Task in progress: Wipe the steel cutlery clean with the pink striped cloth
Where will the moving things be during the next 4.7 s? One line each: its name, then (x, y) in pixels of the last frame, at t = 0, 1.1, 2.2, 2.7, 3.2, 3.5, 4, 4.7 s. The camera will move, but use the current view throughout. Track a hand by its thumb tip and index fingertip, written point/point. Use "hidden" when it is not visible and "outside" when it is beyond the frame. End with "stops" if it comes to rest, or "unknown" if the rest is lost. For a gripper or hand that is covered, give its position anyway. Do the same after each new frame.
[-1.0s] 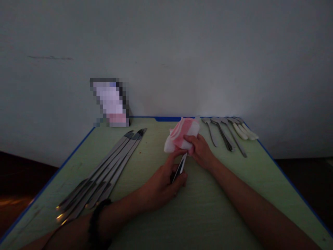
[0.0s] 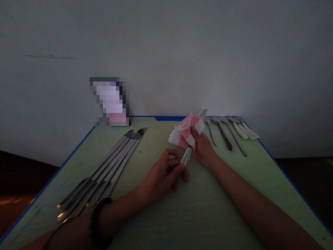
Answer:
steel table knife: (188, 151) (190, 154) (180, 162) (186, 161) (185, 161) (183, 159) (183, 160) (184, 162)
pink and white striped cloth: (186, 131) (185, 133) (178, 141) (192, 133) (186, 136) (181, 138) (180, 139) (180, 141)
left hand: (186, 165)/(182, 161) (186, 184)/(183, 190) (184, 166)/(179, 180) (188, 180)/(183, 187) (186, 173)/(180, 194) (186, 168)/(188, 179) (186, 170)/(189, 179) (187, 171)/(188, 184)
right hand: (192, 128)/(186, 134) (192, 127)/(185, 134) (184, 136)/(177, 140) (200, 123)/(190, 127) unknown

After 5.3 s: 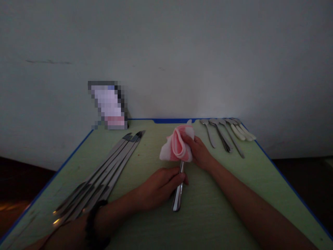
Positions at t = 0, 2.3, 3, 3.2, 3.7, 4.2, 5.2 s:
steel table knife: (182, 165) (188, 155) (182, 140) (185, 136) (185, 159) (181, 161) (182, 156)
pink and white striped cloth: (177, 144) (188, 135) (173, 151) (175, 150) (184, 138) (181, 140) (186, 137)
left hand: (186, 175)/(186, 188) (186, 179)/(180, 198) (183, 169)/(179, 187) (183, 170)/(177, 191) (183, 191)/(178, 203) (183, 177)/(185, 168) (178, 169)/(182, 153)
right hand: (184, 136)/(180, 143) (192, 130)/(187, 138) (172, 148)/(174, 145) (175, 146)/(174, 148) (192, 133)/(184, 141) (187, 134)/(184, 139) (199, 126)/(184, 127)

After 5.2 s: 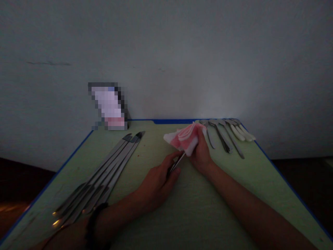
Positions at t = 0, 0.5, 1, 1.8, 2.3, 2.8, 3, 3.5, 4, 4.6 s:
pink and white striped cloth: (186, 138) (178, 142) (182, 139) (192, 135) (186, 135) stops
left hand: (178, 170)/(181, 153) (176, 163)/(179, 174) (176, 164)/(181, 165) (180, 168)/(180, 172) (180, 170)/(182, 172) (180, 171)/(183, 173) (180, 172)/(182, 173) (180, 171)/(181, 175) stops
right hand: (199, 127)/(183, 127) (184, 136)/(180, 140) (194, 131)/(183, 134) (201, 127)/(193, 130) (191, 131)/(188, 134) (191, 131)/(187, 135) (191, 131)/(187, 135) (198, 128)/(186, 138) (196, 128)/(189, 140) (195, 128)/(191, 141)

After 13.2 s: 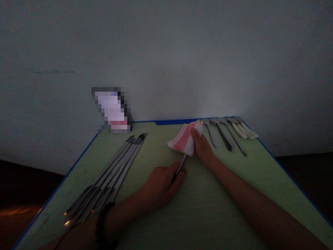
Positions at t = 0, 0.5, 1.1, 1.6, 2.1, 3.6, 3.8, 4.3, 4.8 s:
pink and white striped cloth: (185, 138) (185, 138) (185, 138) (185, 138) (185, 138) (198, 134) (193, 136) stops
right hand: (192, 130)/(189, 140) (193, 129)/(190, 140) (192, 129)/(189, 139) (192, 130)/(189, 139) (192, 129)/(189, 140) (205, 127)/(204, 130) (200, 125)/(196, 130) (197, 126)/(191, 128) (197, 128)/(191, 129)

